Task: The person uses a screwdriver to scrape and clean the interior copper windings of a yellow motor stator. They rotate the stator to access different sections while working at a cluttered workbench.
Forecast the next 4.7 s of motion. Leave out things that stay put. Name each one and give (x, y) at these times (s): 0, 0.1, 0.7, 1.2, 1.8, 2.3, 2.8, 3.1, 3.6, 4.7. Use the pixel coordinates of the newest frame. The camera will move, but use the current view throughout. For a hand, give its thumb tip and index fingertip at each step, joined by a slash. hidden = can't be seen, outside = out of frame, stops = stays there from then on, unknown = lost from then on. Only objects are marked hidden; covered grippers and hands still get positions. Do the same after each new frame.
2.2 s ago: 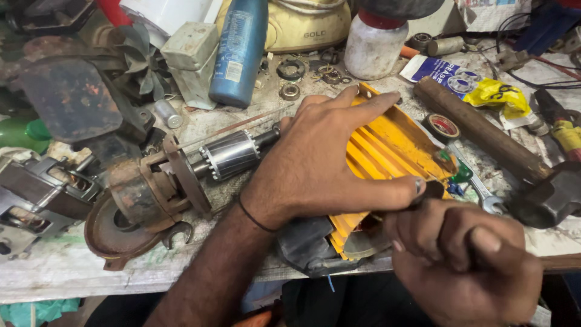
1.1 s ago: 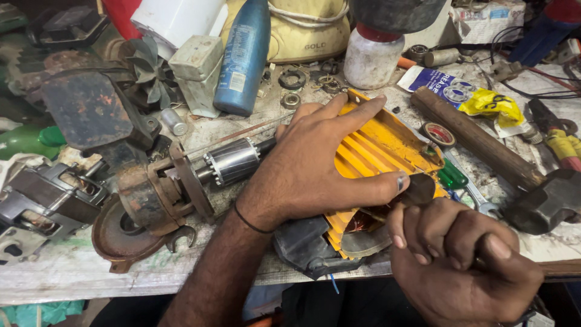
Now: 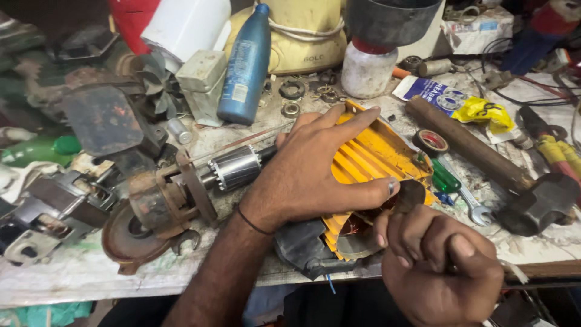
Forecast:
amber-handled screwdriver: (368, 222) (372, 222) (379, 220) (381, 220) (383, 220) (377, 223) (381, 224) (383, 225) stops
left hand: (383, 194)/(368, 110) (382, 193)/(367, 112) (394, 196)/(374, 110) (400, 198)/(379, 111) (398, 197)/(377, 110) (397, 205)/(380, 113) (393, 206)/(379, 116) (386, 207)/(374, 117) (394, 213)/(378, 117) (403, 207)/(384, 114)
right hand: (475, 244)/(444, 268) (488, 245)/(454, 267) (493, 260)/(460, 275) (496, 258)/(464, 275) (504, 260)/(468, 278) (485, 253)/(465, 274) (469, 275)/(443, 285) (460, 279)/(439, 292) (491, 279)/(465, 288) (488, 275)/(466, 284)

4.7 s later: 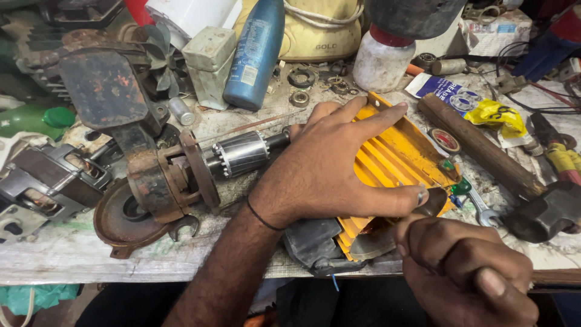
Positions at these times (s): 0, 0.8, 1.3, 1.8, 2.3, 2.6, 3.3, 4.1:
yellow finned motor stator: (376, 182) (380, 183) (378, 184) (371, 181) (379, 179) (383, 179) (399, 184) (391, 178)
amber-handled screwdriver: (390, 222) (387, 224) (390, 221) (393, 218) (396, 215) (397, 214) (401, 215) (406, 215)
left hand: (412, 205)/(398, 109) (415, 203)/(399, 111) (410, 209)/(399, 114) (404, 207)/(391, 114) (411, 201)/(392, 113) (416, 199)/(397, 110) (453, 198)/(419, 123) (431, 190)/(406, 119)
right hand: (496, 279)/(468, 286) (479, 275)/(457, 287) (453, 303)/(433, 299) (458, 304)/(434, 297) (497, 289)/(461, 289) (501, 282)/(463, 287) (494, 271)/(480, 284) (500, 288)/(478, 289)

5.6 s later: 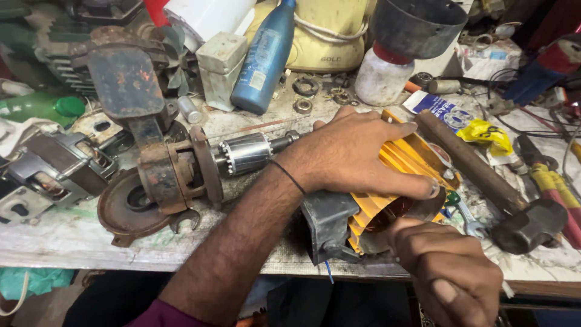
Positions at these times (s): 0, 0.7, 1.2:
amber-handled screwdriver: (390, 216) (431, 256) (426, 250)
right hand: (448, 295)/(431, 286) (410, 268)/(426, 267) (414, 256)/(429, 245)

